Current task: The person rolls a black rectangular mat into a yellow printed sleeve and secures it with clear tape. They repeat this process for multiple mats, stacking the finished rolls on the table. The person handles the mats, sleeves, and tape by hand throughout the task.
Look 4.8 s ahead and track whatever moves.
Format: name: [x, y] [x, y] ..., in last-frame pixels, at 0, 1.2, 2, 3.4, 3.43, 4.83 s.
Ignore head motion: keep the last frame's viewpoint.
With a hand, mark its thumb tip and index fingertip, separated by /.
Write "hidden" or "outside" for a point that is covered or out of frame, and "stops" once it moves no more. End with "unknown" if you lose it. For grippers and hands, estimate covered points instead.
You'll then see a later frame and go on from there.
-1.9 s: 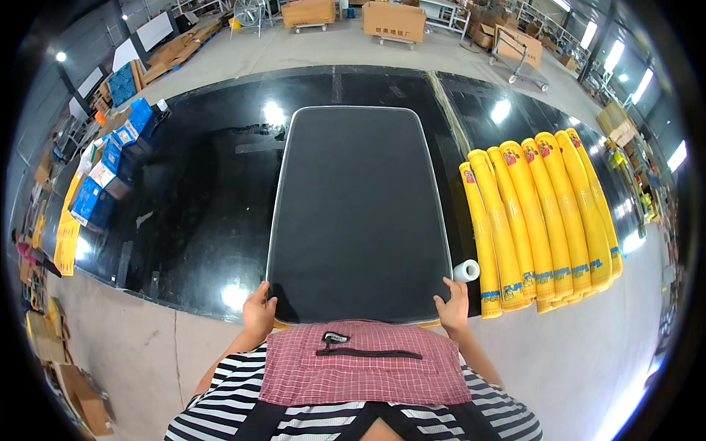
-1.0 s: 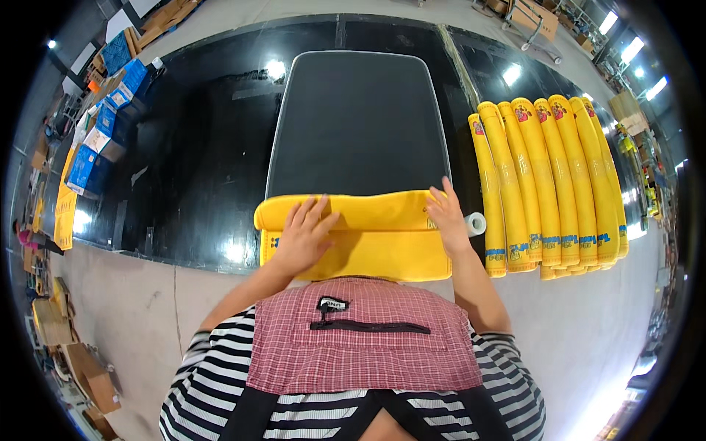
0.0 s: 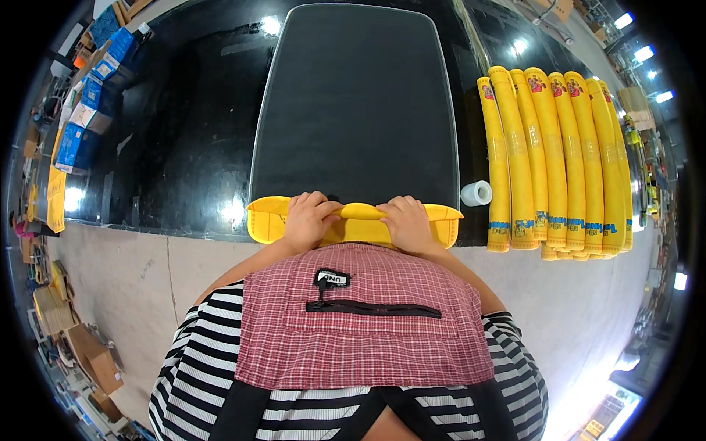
yellow printed mat with black backing: [355, 119] [348, 111] [352, 106] stops
left hand: [337, 217]/[340, 206] [328, 224]/[338, 205] [324, 206]/[313, 202] [296, 206]/[289, 204] [296, 207]/[289, 204] [319, 181]/[304, 149]
right hand: [385, 219]/[380, 208] [398, 216]/[394, 208] [419, 215]/[424, 211] [436, 215]/[439, 213] [435, 216]/[439, 214] [415, 185]/[424, 156]

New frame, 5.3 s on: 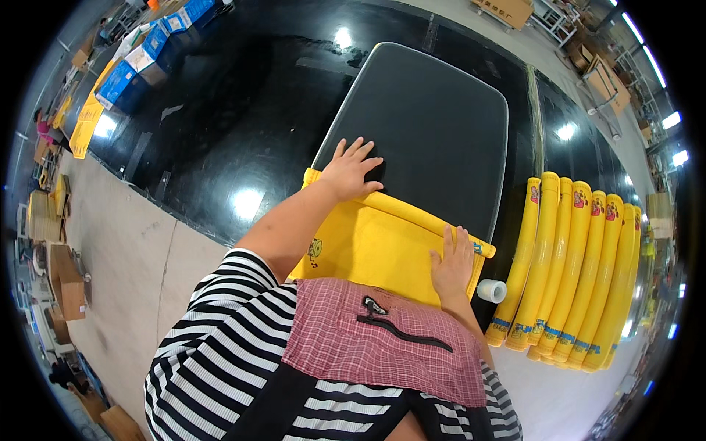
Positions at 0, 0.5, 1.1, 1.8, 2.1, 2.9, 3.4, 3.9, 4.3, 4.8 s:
yellow printed mat with black backing: [419, 149] [425, 137] [438, 123] [402, 171] [395, 199] [397, 201] [400, 181] [411, 156] [412, 171] [391, 247]
left hand: [381, 183]/[381, 159] [387, 185]/[382, 157] [407, 150]/[412, 131] [379, 221]/[381, 206] [355, 254]/[356, 232] [303, 234]/[298, 223] [404, 239]/[407, 202] [418, 164]/[409, 155] [391, 192]/[394, 169] [309, 226]/[303, 208]
right hand: [437, 248]/[450, 228] [452, 188]/[466, 169] [434, 162]/[452, 147] [427, 238]/[431, 214] [460, 275]/[468, 263] [444, 288]/[454, 272] [437, 205]/[446, 188] [421, 189]/[430, 160] [412, 200]/[426, 178] [441, 300]/[465, 284]

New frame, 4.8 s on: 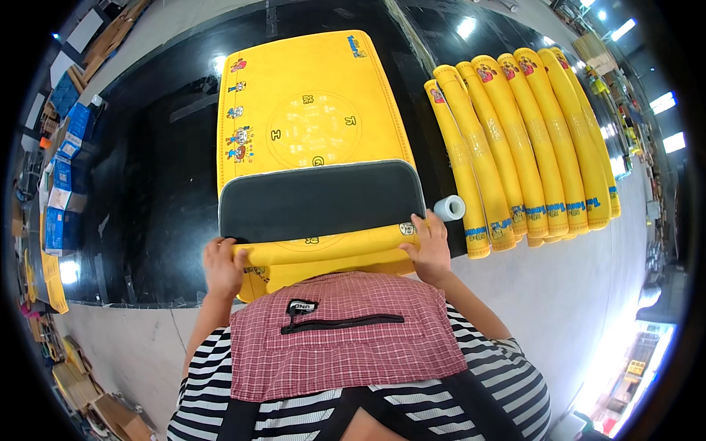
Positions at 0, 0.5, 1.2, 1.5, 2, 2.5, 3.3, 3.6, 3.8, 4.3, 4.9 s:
yellow printed mat with black backing: [323, 226] [322, 227] [316, 201] [314, 209] [314, 219] [313, 214] [314, 185] [320, 189] [319, 203] [323, 219] [315, 224]
roll of clear tape: [449, 208] [449, 208] [449, 208] [449, 208] [449, 208] [449, 208] [449, 208] [449, 208] [448, 210] [449, 204] [325, 213]
left hand: [247, 251]/[235, 239] [236, 251]/[227, 241] [331, 227]/[332, 190] [334, 234]/[332, 207] [338, 246]/[337, 223] [347, 241]/[341, 211] [333, 209]/[327, 183] [333, 209]/[325, 185] [325, 220]/[320, 196] [316, 241]/[315, 212] [323, 236]/[313, 199]
right hand: [401, 244]/[413, 216] [403, 246]/[424, 219] [379, 200]/[378, 180] [385, 225]/[386, 198] [393, 217]/[394, 194] [389, 227]/[398, 199] [402, 157]/[405, 136] [473, 188]/[465, 173] [464, 198]/[451, 190] [451, 195]/[450, 188] [324, 202]/[318, 194]

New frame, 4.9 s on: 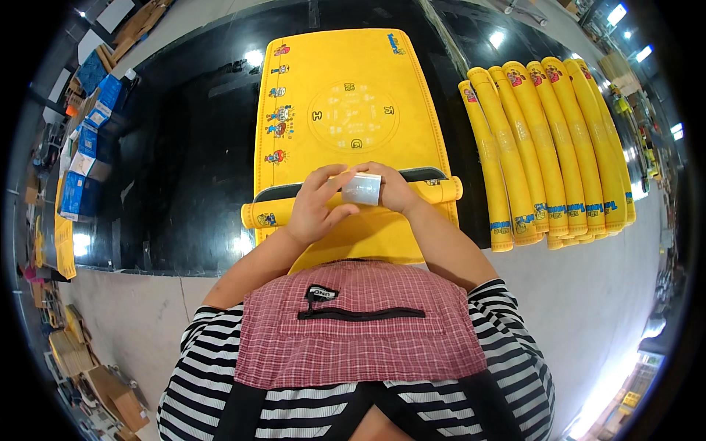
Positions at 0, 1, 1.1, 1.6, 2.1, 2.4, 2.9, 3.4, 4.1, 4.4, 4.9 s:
yellow printed mat with black backing: [351, 198] [352, 206] [352, 206] [348, 191] [345, 168] [342, 149] [348, 181] [345, 131] [342, 108] [369, 125] [502, 118]
roll of clear tape: [362, 189] [359, 232] [359, 230] [362, 188] [347, 158] [344, 120] [361, 221] [351, 99] [360, 177] [405, 194] [496, 243]
left hand: [358, 212]/[352, 174] [333, 182]/[327, 177] [330, 196]/[330, 186] [339, 210]/[330, 180] [329, 183]/[329, 155] [330, 165]/[328, 140] [334, 190]/[334, 169] [339, 164]/[336, 136] [341, 120]/[332, 99] [375, 132]/[358, 132] [520, 153]/[511, 139]
right hand: [359, 183]/[353, 175] [364, 222]/[370, 172] [365, 220]/[369, 170] [359, 192]/[350, 161] [347, 160]/[341, 150] [344, 122]/[341, 121] [358, 215]/[348, 193] [354, 99]/[348, 97] [358, 177]/[350, 163] [395, 201]/[392, 184] [493, 233]/[506, 222]

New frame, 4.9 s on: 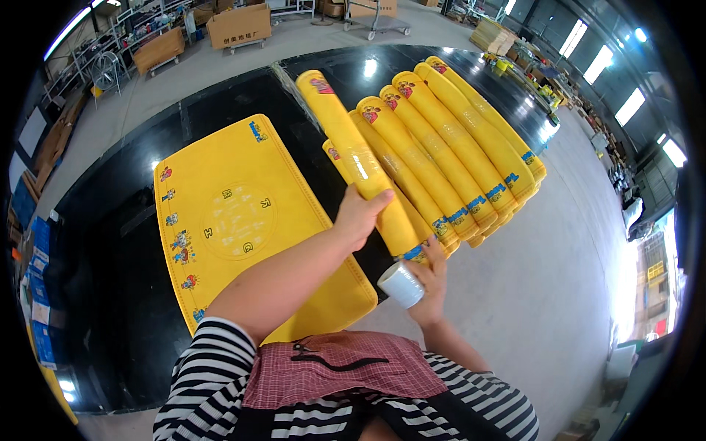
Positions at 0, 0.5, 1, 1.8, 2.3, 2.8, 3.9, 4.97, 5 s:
yellow printed mat with black backing: [362, 168] [398, 182] stops
yellow printed mat with black backing: [252, 232] [252, 232] [247, 238] [254, 242] [251, 246] [213, 245] [238, 231] [163, 74] [168, 70]
roll of clear tape: [402, 284] [450, 233] [365, 260] [374, 256] stops
left hand: [390, 193]/[380, 182] [365, 277]/[364, 261] [210, 354]/[199, 344] [206, 344]/[205, 335] [221, 353]/[216, 337] [271, 330]/[244, 309] [204, 319]/[205, 312] unknown
right hand: [398, 275]/[405, 260] [446, 230]/[451, 217] [366, 247]/[365, 247] [345, 294]/[353, 272] [341, 295]/[343, 272] [221, 267]/[209, 258] [327, 215]/[320, 206] outside [256, 2]/outside

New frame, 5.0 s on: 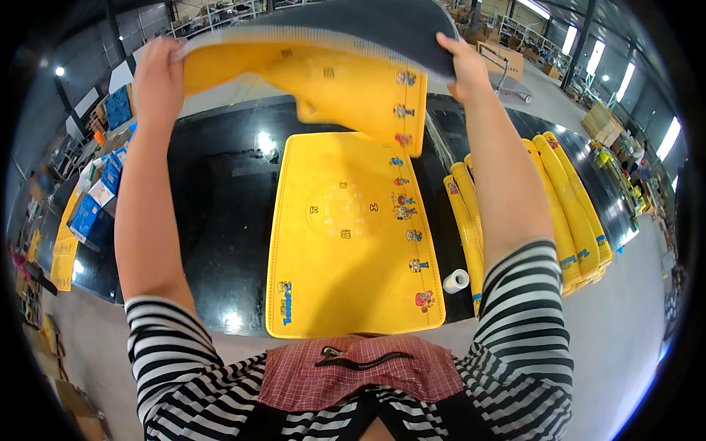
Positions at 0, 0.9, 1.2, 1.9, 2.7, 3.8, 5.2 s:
yellow printed mat with black backing: [331, 61] [344, 230] [344, 231] [343, 227] [343, 238] stops
left hand: [177, 63]/[178, 57] [298, 332]/[298, 330] [297, 312]/[293, 312] [329, 296]/[331, 283] [334, 322]/[338, 316] [327, 331]/[326, 310] [301, 313]/[286, 310]
right hand: [431, 41]/[432, 37] [430, 296]/[440, 285] [439, 298]/[430, 288] [384, 292]/[377, 279] [385, 318]/[379, 313] [400, 316]/[390, 306] [416, 304]/[411, 302]

